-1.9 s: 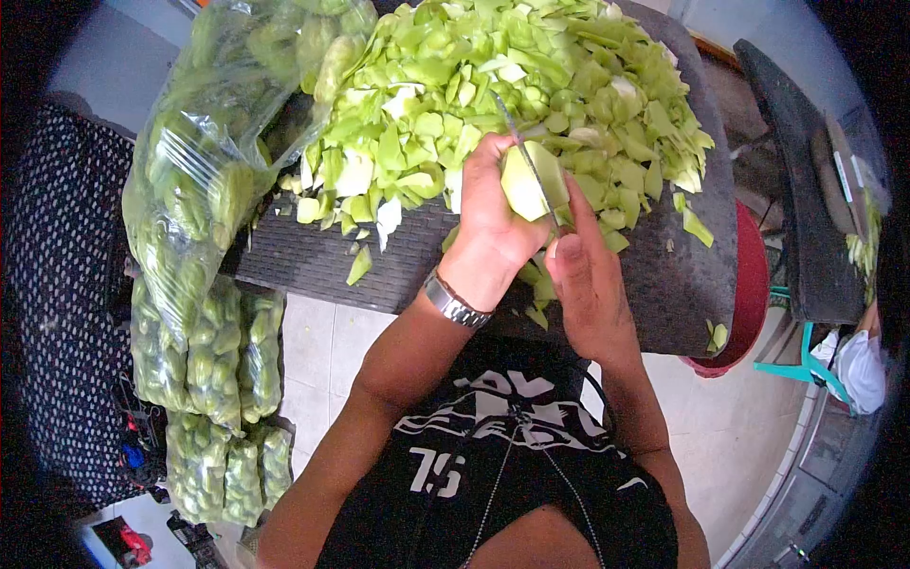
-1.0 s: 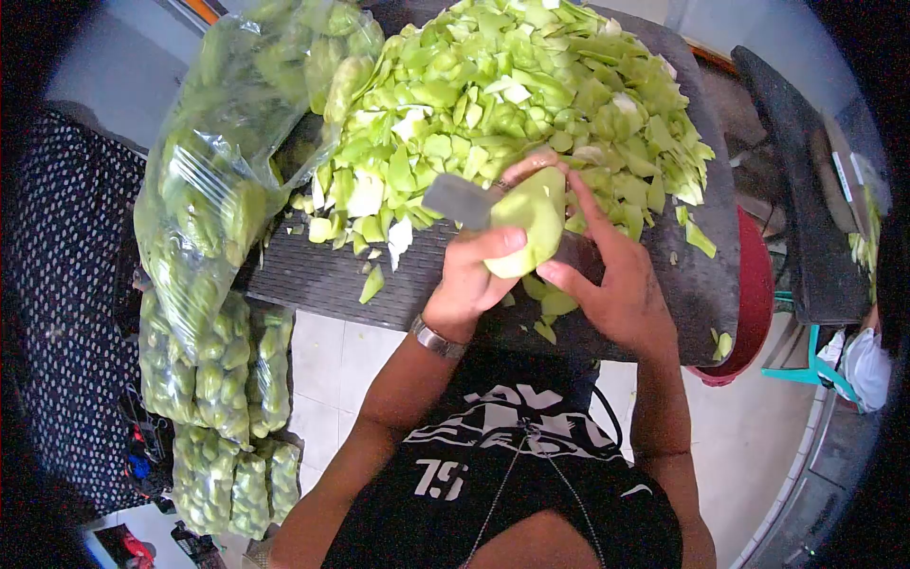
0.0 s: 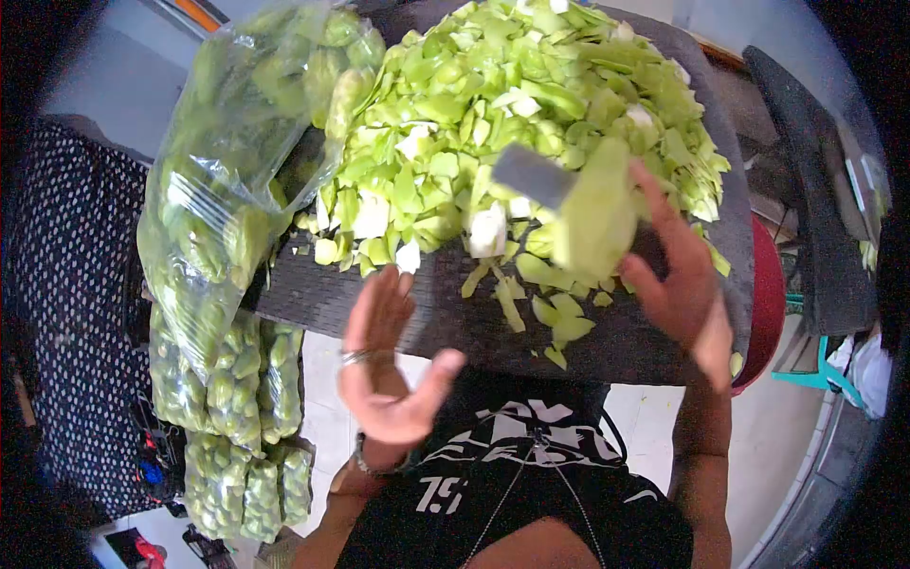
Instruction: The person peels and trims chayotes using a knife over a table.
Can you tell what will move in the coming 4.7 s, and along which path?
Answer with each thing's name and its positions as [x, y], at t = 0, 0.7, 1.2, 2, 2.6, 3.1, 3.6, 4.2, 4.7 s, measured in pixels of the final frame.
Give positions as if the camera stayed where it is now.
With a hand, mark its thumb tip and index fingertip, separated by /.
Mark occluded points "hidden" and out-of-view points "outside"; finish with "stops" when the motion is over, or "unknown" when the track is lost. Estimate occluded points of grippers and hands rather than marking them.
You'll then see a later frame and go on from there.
kitchen knife with dark handle: [569, 192] [563, 219] [567, 221] [569, 221] [568, 220] [569, 220] [559, 234] [544, 255] [547, 278]
peeled chayote piece: [596, 209] [566, 217] [566, 220] [568, 220] [568, 219] [568, 219] [556, 232] [537, 251] [543, 274]
left hand: [467, 354]/[376, 270] [306, 296]/[373, 243] [325, 300]/[393, 248] [348, 299]/[405, 250] [396, 294]/[406, 263] [396, 293]/[405, 267] [399, 293]/[406, 270] [520, 281]/[508, 251] [558, 287]/[551, 244]
right hand: [617, 255]/[636, 161] [598, 248]/[614, 170] [590, 252]/[615, 187] stops

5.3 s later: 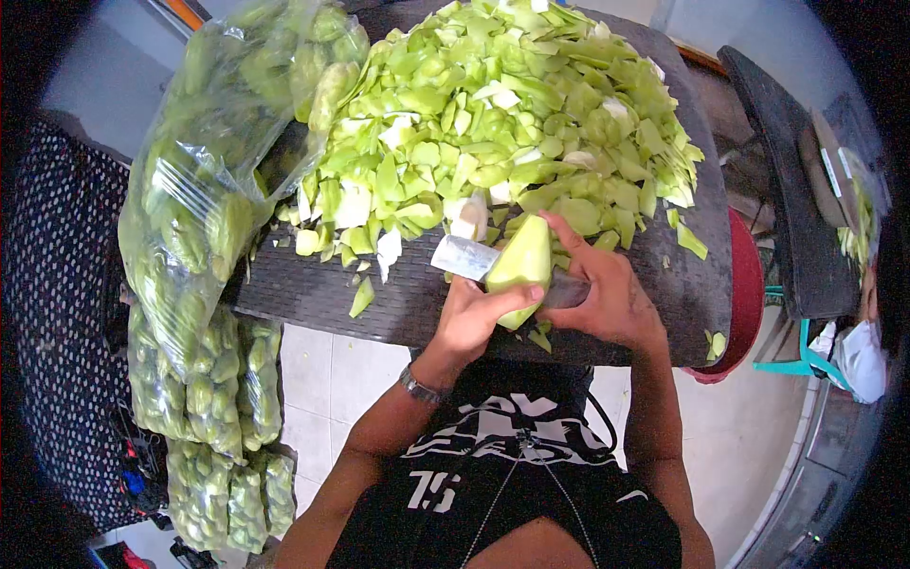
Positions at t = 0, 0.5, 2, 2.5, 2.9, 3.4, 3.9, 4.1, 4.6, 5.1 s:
kitchen knife with dark handle: [523, 276] [523, 277] [537, 257] [599, 221] [593, 227] [570, 246] [556, 247] stops
peeled chayote piece: [522, 270] [515, 274] [518, 290] [477, 229] stops
peeled chayote half: hidden hidden hidden [432, 217] [422, 248] stops
left hand: [539, 290]/[522, 246] [536, 299]/[522, 247] [541, 313]/[537, 291] [381, 202]/[420, 203] [335, 212]/[402, 201] [373, 216]/[433, 204] [530, 366]/[500, 351] [534, 341]/[510, 330] [556, 331]/[556, 325] [407, 227]/[477, 222]
right hand: [555, 313]/[552, 209] [556, 311]/[546, 211] [561, 300]/[548, 230] [596, 258]/[628, 171] [591, 264]/[623, 181] [581, 271]/[611, 193] [523, 285]/[529, 315] [528, 249]/[547, 287] [538, 251]/[556, 269] [594, 246]/[594, 228]

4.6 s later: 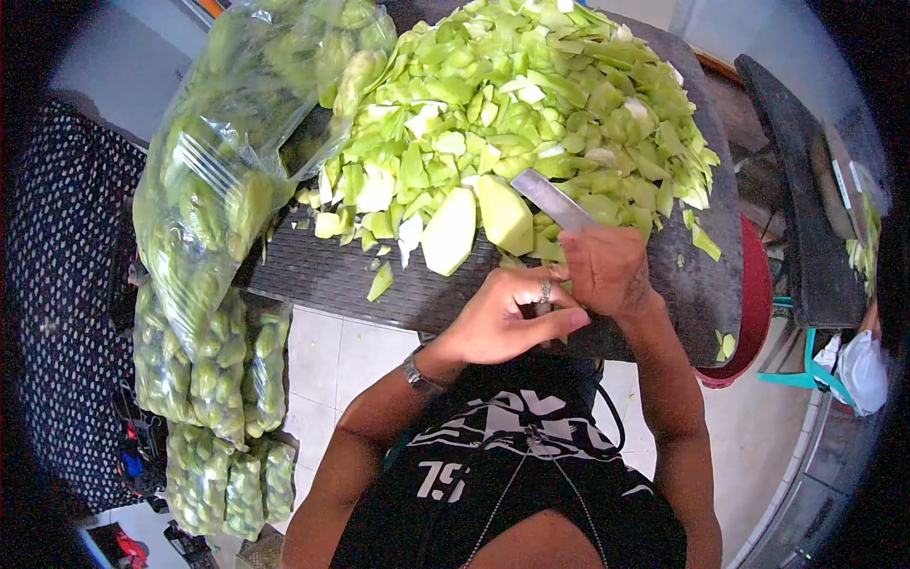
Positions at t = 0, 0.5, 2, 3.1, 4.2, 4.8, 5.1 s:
kitchen knife with dark handle: [577, 220] [577, 220] [577, 220] [588, 227] [667, 224] [644, 224] [640, 209]
peeled chayote piece: [503, 215] [503, 215] [503, 215] hidden [542, 196] [501, 250] [511, 256]
left hand: [577, 319]/[577, 313] [434, 210]/[503, 209] [523, 268]/[541, 247] [497, 235]/[530, 214] [525, 214]/[543, 186] [515, 234]/[529, 207] [533, 249]/[539, 224]
right hand: [562, 239]/[578, 258] [615, 239]/[616, 221] [547, 254]/[536, 251] [617, 274]/[626, 233] [655, 250]/[667, 200] [639, 259]/[609, 244] [607, 243]/[621, 219]

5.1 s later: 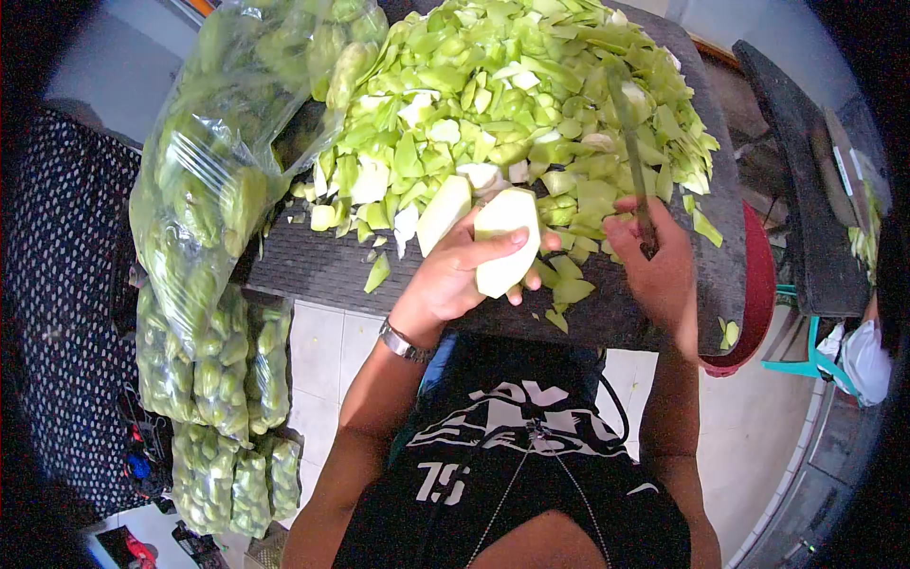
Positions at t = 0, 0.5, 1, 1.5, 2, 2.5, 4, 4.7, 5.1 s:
kitchen knife with dark handle: [638, 192] [530, 267] [532, 270] [581, 198] [579, 210] [573, 202] stops
peeled chayote piece: [506, 242] [538, 246] [539, 256] [520, 264] [505, 258] [509, 259] [521, 245] [543, 235] [551, 207]
left hand: [529, 235]/[535, 210] [546, 278]/[536, 232] [548, 287]/[535, 241] [547, 257]/[552, 235] [528, 245]/[537, 230] [532, 251]/[534, 231] [519, 264]/[516, 231] [542, 262]/[534, 241] [543, 241]/[525, 211]
right hand: [606, 228]/[620, 203] [543, 303]/[563, 206] [547, 293]/[559, 226] [610, 208]/[615, 181] [590, 233]/[616, 175] [610, 229]/[620, 170] [631, 201]/[633, 199] [628, 199]/[629, 195] [678, 266]/[678, 260]

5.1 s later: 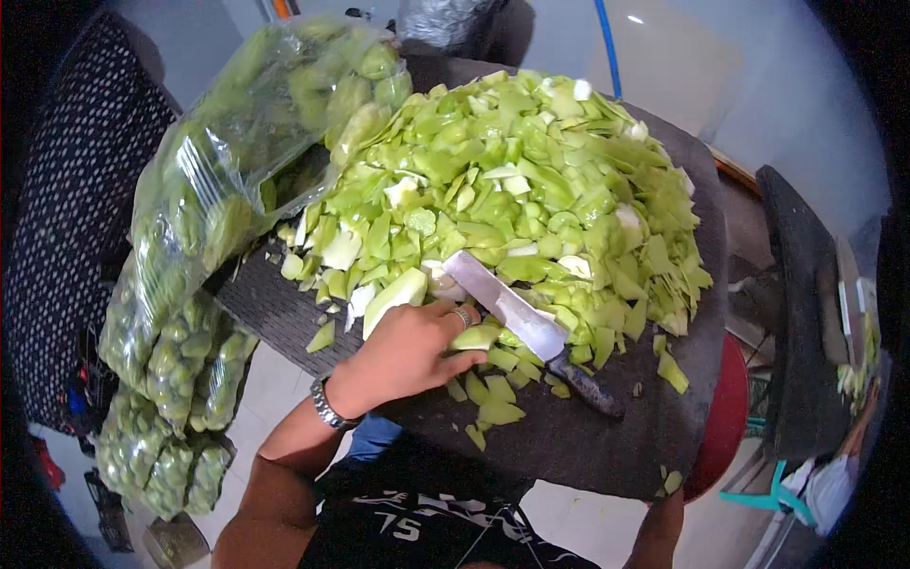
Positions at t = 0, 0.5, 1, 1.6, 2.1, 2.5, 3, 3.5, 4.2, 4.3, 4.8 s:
peeled chayote piece: [472, 337] [436, 334] [387, 329] [387, 329] [387, 329] [387, 329] [387, 329] [387, 329] [421, 348] [428, 346] [457, 347]
left hand: [478, 359]/[469, 324] [482, 353]/[484, 320] [480, 381]/[500, 363] [463, 402]/[467, 384] [399, 326]/[430, 296] [358, 264]/[425, 279] [445, 390]/[465, 359] [405, 343]/[411, 320] [455, 362]/[416, 314] [461, 359]/[424, 313] [468, 358]/[465, 309]
right hand: [644, 396]/[646, 390] [713, 340]/[703, 342] [534, 314]/[545, 338] [525, 327]/[534, 346] [595, 307]/[597, 296] [572, 334]/[582, 320] [471, 367]/[473, 332] [538, 374]/[540, 345] [602, 401]/[619, 371] [579, 393]/[599, 361] [567, 384]/[588, 353]

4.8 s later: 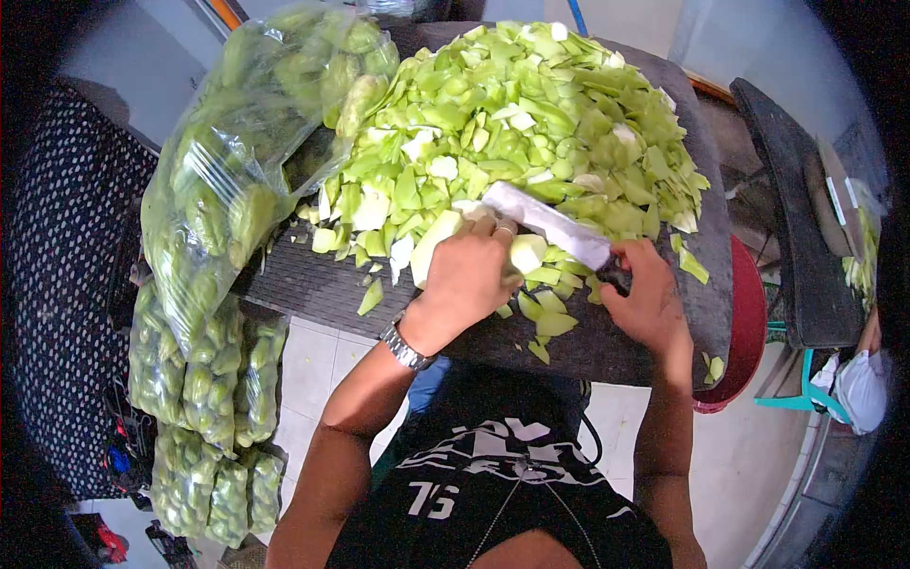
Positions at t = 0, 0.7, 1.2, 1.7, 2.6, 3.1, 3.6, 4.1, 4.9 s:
kitchen knife with dark handle: [573, 239] [578, 210] [593, 242] [589, 247] [610, 265] [629, 258] [575, 291] [551, 292] [551, 296]
peeled chayote piece: [520, 253] [496, 252] [508, 250] [503, 263] [548, 307] [514, 252] [506, 205] [498, 204] [506, 216]
left hand: [516, 279]/[505, 235] [489, 207]/[522, 217] [523, 259]/[515, 222] [470, 203]/[485, 209] [539, 325]/[529, 280] [532, 256]/[529, 232] [473, 170]/[518, 164] [474, 171]/[519, 167] [482, 185]/[525, 183]
right hand: [608, 284]/[619, 252] [589, 262]/[589, 246] [592, 263]/[588, 252] [602, 263]/[578, 255] [605, 281]/[589, 267] [620, 278]/[604, 263] [583, 318]/[597, 252] [572, 322]/[581, 259] [565, 331]/[573, 268]

